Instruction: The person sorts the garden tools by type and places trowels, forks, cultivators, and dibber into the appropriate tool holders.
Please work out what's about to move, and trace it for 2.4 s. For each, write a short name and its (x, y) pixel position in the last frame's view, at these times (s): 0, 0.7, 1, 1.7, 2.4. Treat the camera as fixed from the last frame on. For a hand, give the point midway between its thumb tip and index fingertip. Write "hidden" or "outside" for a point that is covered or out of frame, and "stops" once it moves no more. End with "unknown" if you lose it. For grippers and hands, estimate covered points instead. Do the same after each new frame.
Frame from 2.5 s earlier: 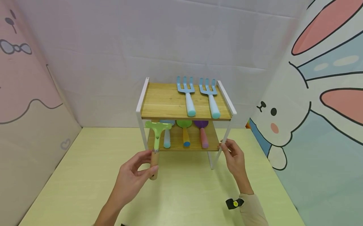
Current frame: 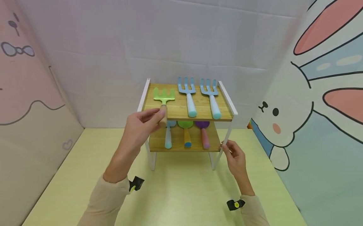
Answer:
green hand rake with wooden handle: (164, 105) (165, 98) (165, 97) stops
left hand: (162, 111) (164, 104) stops

